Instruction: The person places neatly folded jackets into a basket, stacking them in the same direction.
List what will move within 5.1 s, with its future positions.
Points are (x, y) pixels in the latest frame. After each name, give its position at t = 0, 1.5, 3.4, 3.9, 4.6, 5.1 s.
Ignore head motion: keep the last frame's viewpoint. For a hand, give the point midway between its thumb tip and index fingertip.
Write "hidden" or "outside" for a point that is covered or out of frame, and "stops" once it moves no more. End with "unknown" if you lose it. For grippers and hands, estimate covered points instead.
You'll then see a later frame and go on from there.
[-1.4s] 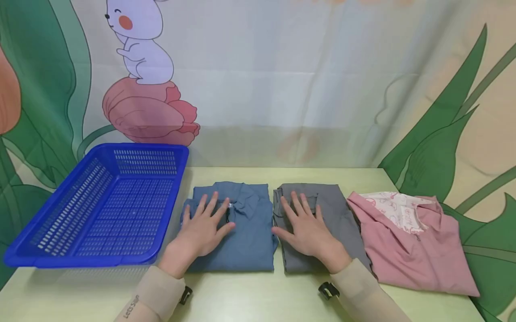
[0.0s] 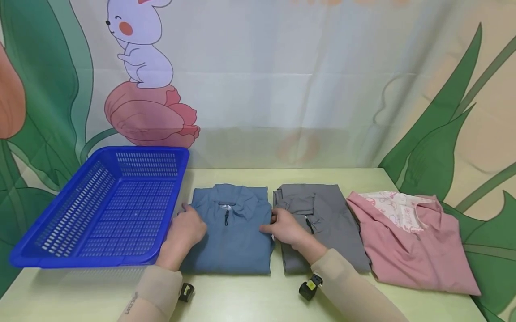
folded blue jacket: (228, 229) (227, 207) hidden (121, 214) stops
left hand: (192, 206) (199, 179) unknown
right hand: (256, 214) (254, 184) (186, 186) (209, 195) (263, 202) (292, 200)

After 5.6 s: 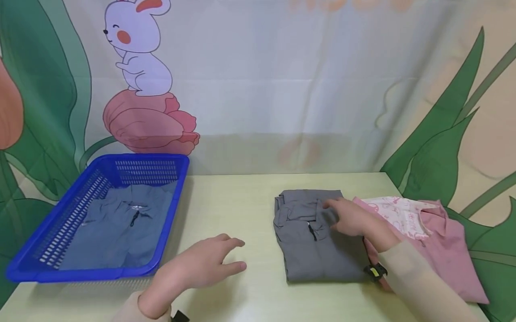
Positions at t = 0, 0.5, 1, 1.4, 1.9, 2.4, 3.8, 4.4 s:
folded gray jacket: (321, 234) (319, 234) (292, 233) (270, 234) (258, 234) (261, 235) (262, 233) (250, 221)
left hand: (241, 246) (246, 248) (238, 229) (226, 223) (221, 224) (225, 217) (227, 208) (216, 193)
right hand: (314, 210) (312, 220) (292, 221) (273, 222) (282, 206) (289, 218) (283, 205) (275, 191)

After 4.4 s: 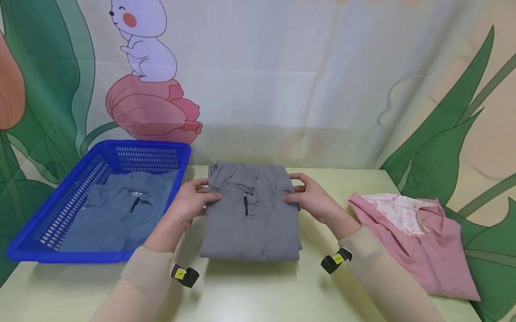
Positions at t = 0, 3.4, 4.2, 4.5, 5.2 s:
folded gray jacket: (251, 212) (132, 205) (136, 204) (135, 205) (125, 204)
left hand: (217, 184) (138, 182) (143, 193) (148, 191) (176, 160)
right hand: (275, 184) (195, 170) (215, 178) (225, 182) (250, 198)

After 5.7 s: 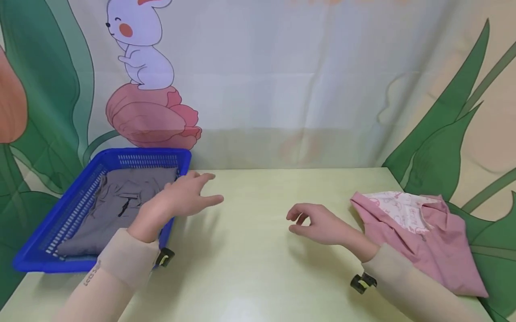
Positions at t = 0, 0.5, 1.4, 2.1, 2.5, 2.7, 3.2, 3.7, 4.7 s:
folded pink hooded jacket: (419, 243) (419, 243) (412, 240) (386, 236) (359, 232) (343, 230) (316, 229) (286, 231) (280, 233)
left hand: (217, 184) (236, 209) (245, 228) (245, 232) (245, 232) (245, 233) (240, 231) (234, 226) (239, 208)
right hand: (280, 218) (334, 204) (384, 215) (360, 213) (341, 211) (328, 211) (304, 210) (277, 212) (303, 215)

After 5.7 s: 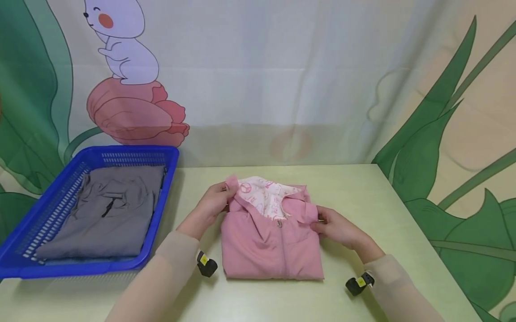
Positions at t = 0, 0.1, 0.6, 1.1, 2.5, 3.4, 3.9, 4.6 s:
folded pink hooded jacket: (272, 229) (272, 229) (272, 230) (272, 230) (272, 228) (273, 227) (268, 223) (235, 209)
left hand: (235, 185) (236, 186) (225, 204) (229, 203) (237, 211) (237, 206) (231, 201) (199, 188)
right hand: (297, 211) (297, 210) (295, 206) (294, 210) (298, 210) (298, 211) (293, 204) (269, 190)

